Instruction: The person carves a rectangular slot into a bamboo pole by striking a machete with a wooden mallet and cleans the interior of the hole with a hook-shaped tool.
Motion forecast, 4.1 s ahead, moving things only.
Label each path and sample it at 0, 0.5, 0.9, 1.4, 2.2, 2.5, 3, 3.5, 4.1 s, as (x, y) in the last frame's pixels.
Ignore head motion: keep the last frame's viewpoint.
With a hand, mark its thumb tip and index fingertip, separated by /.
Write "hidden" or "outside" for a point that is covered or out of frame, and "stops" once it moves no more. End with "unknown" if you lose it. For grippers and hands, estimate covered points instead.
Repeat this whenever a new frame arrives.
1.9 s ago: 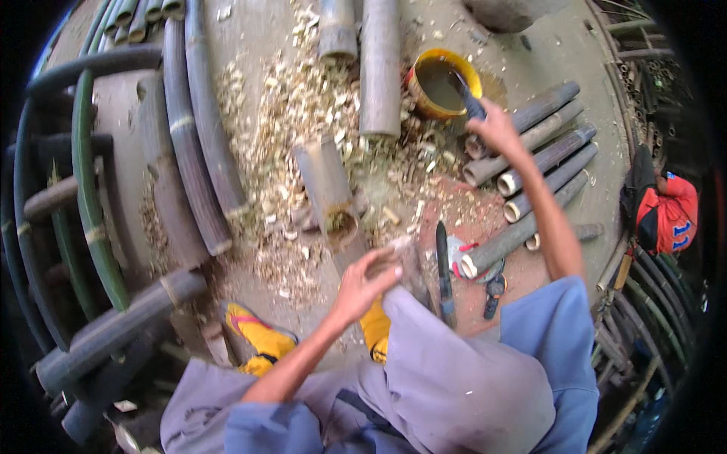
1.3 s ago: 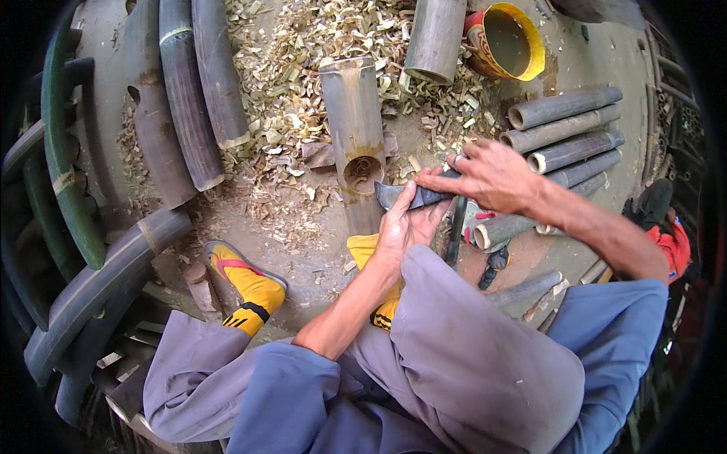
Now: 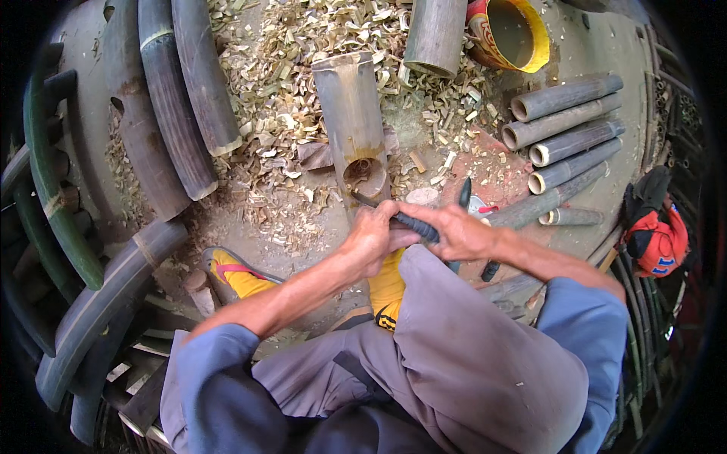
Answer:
hook-shaped knife with dark wrapped handle: (403, 219) (405, 177) (391, 123) (548, 151) (561, 135) (560, 156) stops
long dark bamboo pole with a pale node ring: (164, 79) (164, 79) (164, 79) (164, 79) (164, 79) (144, 69) (235, 258) (306, 212) (600, 409)
left hand: (394, 201)/(411, 212) (410, 167)/(422, 167) (362, 166)/(387, 151) (269, 138)/(250, 133) (241, 133)/(197, 138) (223, 161)/(185, 163) (277, 227)/(285, 223) (351, 208)/(276, 36) (473, 358)/(546, 326)
right hand: (424, 245)/(393, 204) (446, 198)/(422, 160) (388, 153)/(376, 138) (542, 162)/(556, 154) (544, 154)/(560, 145) (503, 184)/(510, 168) (315, 275)/(311, 221) (364, 233)/(395, 172) (441, 206)/(462, 156)

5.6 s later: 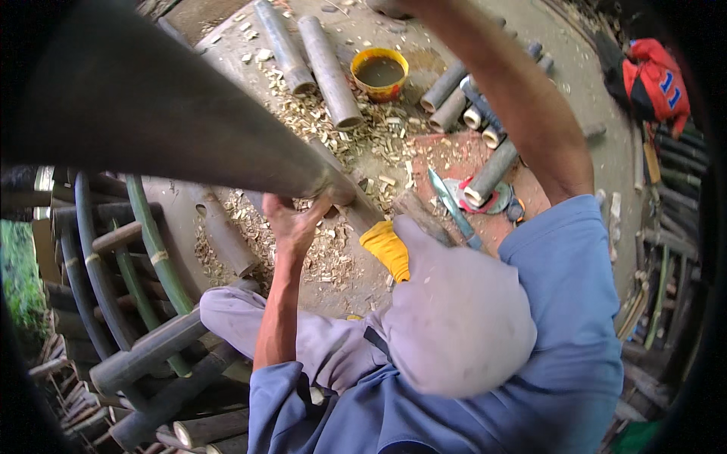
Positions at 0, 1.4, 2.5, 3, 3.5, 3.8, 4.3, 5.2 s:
hook-shaped knife with dark wrapped handle: (482, 104) (394, 73) (367, 181) (375, 190) (343, 182) (377, 191) (350, 183) (366, 191)
long dark bamboo pole with a pale node ring: (233, 145) (246, 215) (232, 209) stops
left hand: (327, 192)/(298, 167) (279, 223)/(272, 225) (360, 179)/(370, 176) (367, 185)/(375, 188) (340, 190)/(347, 180) (367, 184)/(380, 190) (343, 186)/(359, 180) (391, 208)/(388, 187)
right hand: outside (395, 78)/(401, 77) (395, 175)/(385, 163) (393, 195)/(384, 179) (357, 166)/(345, 161) (393, 195)/(389, 182) (374, 168)/(367, 161) (386, 201)/(382, 187)

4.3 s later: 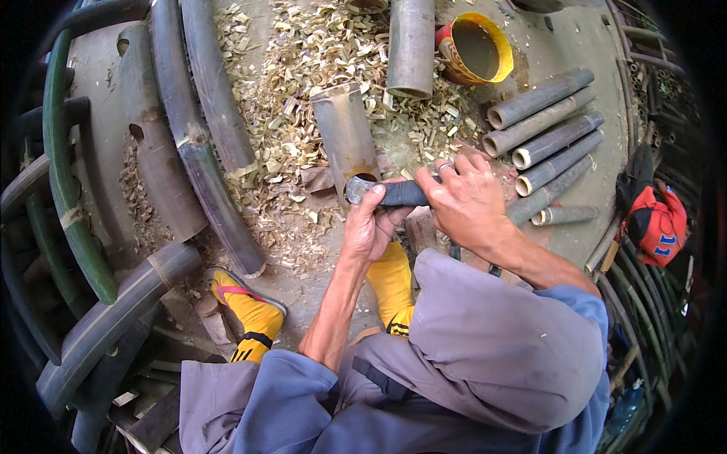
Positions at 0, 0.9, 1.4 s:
hook-shaped knife with dark wrapped handle: (395, 193) (411, 214) (362, 234)
left hand: (379, 184)/(398, 181) (433, 256)/(430, 212) (361, 283)/(348, 270)
right hand: (436, 193)/(435, 180) (429, 243)/(427, 212) (356, 265)/(341, 258)

